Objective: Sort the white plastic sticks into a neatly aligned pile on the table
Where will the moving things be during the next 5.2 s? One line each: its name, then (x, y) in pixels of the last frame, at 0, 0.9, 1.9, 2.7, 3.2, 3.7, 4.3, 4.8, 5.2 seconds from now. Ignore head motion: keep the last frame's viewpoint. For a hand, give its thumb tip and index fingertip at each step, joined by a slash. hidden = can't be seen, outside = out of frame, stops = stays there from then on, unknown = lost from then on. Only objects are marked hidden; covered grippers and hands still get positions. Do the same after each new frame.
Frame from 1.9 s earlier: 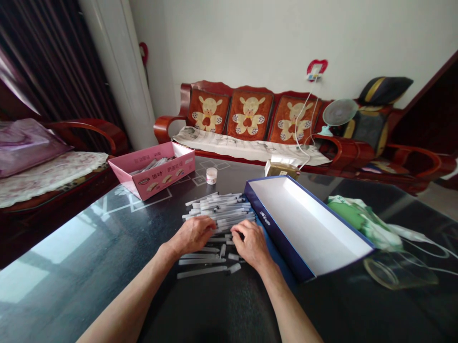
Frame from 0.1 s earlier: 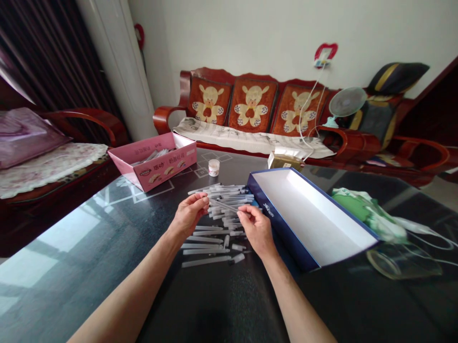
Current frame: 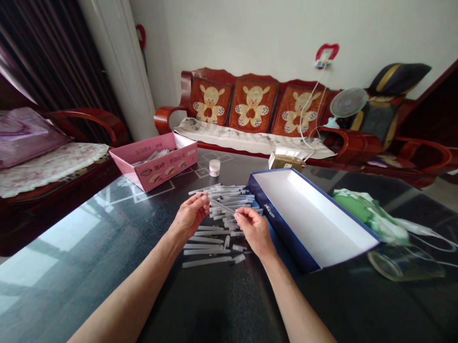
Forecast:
white plastic pen barrel: (200, 202) (205, 222) (206, 217) (206, 215) (206, 215) (206, 215) (207, 215) (207, 215) (202, 214)
left hand: (209, 197)/(207, 195) (226, 220)/(224, 218) (226, 219)/(225, 217) (227, 218)/(227, 215) (226, 218)/(227, 215) (226, 219)/(227, 216) (227, 219)/(227, 217) (226, 219)/(226, 217) (221, 214)/(222, 211)

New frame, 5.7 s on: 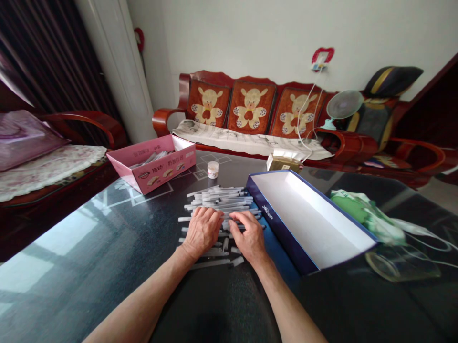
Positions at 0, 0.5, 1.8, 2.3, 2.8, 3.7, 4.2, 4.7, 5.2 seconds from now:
white plastic pen barrel: (203, 218) (201, 217) (197, 212) (216, 223) (216, 217) (213, 217) (218, 219) (223, 223) (201, 222)
left hand: (221, 219)/(223, 217) (225, 222)/(224, 217) (220, 216)/(222, 211) (235, 239)/(249, 235) (231, 229)/(236, 223) (227, 224)/(231, 215) (226, 222)/(228, 220) (235, 227)/(234, 229) (213, 214)/(216, 208)
right hand: (233, 221)/(229, 217) (237, 219)/(234, 220) (230, 227)/(227, 224) (225, 226)/(224, 212) (234, 220)/(230, 214) (237, 218)/(232, 213) (232, 216)/(226, 213) (241, 216)/(232, 217) (233, 221)/(228, 216)

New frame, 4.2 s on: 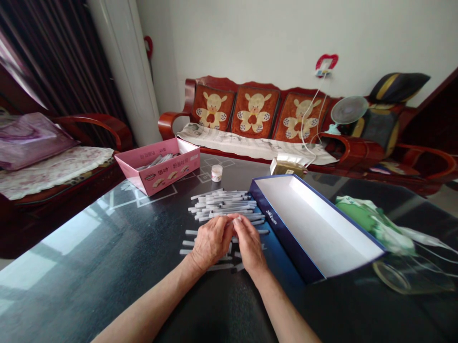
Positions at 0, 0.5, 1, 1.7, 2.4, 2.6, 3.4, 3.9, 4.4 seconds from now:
white plastic pen barrel: (222, 222) (227, 226) (204, 225) (209, 229) hidden hidden hidden hidden hidden
white plastic pen barrel: hidden hidden hidden hidden hidden (209, 232) (208, 235) (210, 222) (207, 218)
thin pen refill: hidden hidden hidden hidden hidden hidden (246, 210) (231, 219) (233, 216)
left hand: (230, 226)/(232, 224) (239, 231)/(238, 233) (217, 217)/(220, 212) (220, 225)/(223, 221) (221, 226)/(225, 223) (223, 233)/(226, 234) (227, 233)/(228, 235) (227, 226)/(235, 216) (219, 217)/(223, 209)
right hand: (236, 219)/(231, 217) (245, 220)/(236, 221) (237, 224)/(232, 220) (235, 226)/(231, 220) (251, 227)/(246, 227) (253, 231)/(245, 230) (254, 220)/(249, 213) (235, 227)/(230, 223) (246, 217)/(242, 214)

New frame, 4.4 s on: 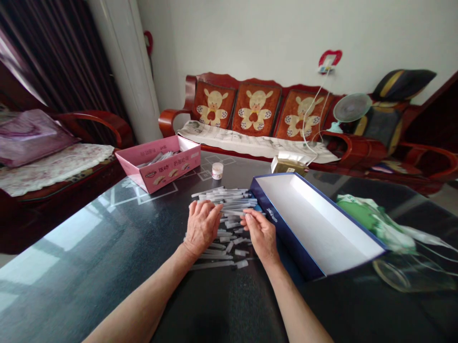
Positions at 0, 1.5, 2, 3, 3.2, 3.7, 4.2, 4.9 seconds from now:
left hand: (220, 215)/(223, 207) (232, 222)/(228, 221) (231, 223)/(230, 218) (230, 222)/(230, 220) (230, 222)/(229, 221) (230, 222)/(229, 220) (227, 222)/(229, 217) (232, 225)/(234, 215)
right hand: (247, 215)/(243, 212) (237, 218)/(232, 219) (237, 217)/(235, 223) (237, 217)/(234, 223) (236, 219)/(233, 220) (236, 219)/(234, 224) (238, 229)/(234, 226) (242, 217)/(239, 221)

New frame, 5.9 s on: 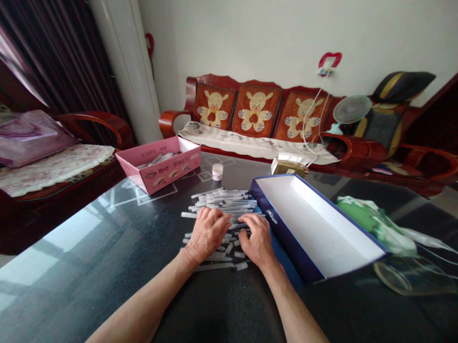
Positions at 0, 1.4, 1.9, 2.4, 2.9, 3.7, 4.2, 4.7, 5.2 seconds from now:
white plastic pen barrel: (207, 216) (213, 210) (221, 219) (227, 220) (227, 220) (231, 227) (229, 224) (230, 226) (223, 219)
left hand: (228, 223)/(231, 216) (222, 221)/(229, 208) (230, 226)/(234, 214) (233, 227)/(233, 225) (234, 226)/(234, 226) (236, 226)/(239, 228) (233, 226)/(232, 226) (237, 228)/(237, 232) (229, 222)/(229, 219)
right hand: (244, 230)/(237, 222) (242, 222)/(235, 216) (238, 218)/(235, 217) (238, 218)/(230, 215) (240, 218)/(231, 215) (246, 215)/(241, 214) (242, 216)/(236, 215) (247, 217)/(241, 217) (255, 212)/(254, 205)

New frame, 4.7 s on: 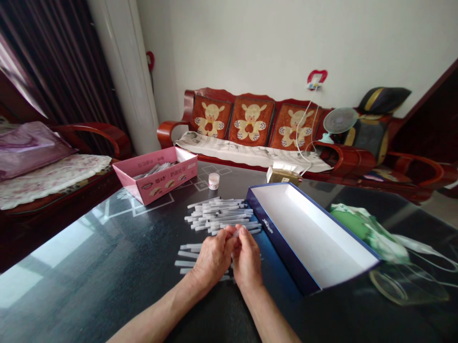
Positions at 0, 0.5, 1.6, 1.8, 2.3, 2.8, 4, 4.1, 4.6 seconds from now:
white plastic pen barrel: (226, 236) (219, 229) (214, 230) hidden hidden hidden hidden hidden hidden
left hand: (233, 238)/(233, 242) (225, 232)/(225, 229) (217, 229)/(212, 238) (216, 229)/(211, 238) (220, 230)/(220, 222) (216, 226)/(219, 221) (225, 233)/(224, 228) stops
right hand: (242, 227)/(236, 227) (250, 221)/(249, 214) (247, 238)/(241, 234) (247, 239)/(242, 237) (245, 233)/(241, 230) (250, 225)/(252, 216) (231, 232)/(229, 225) (232, 230)/(230, 225) (235, 229)/(231, 230)

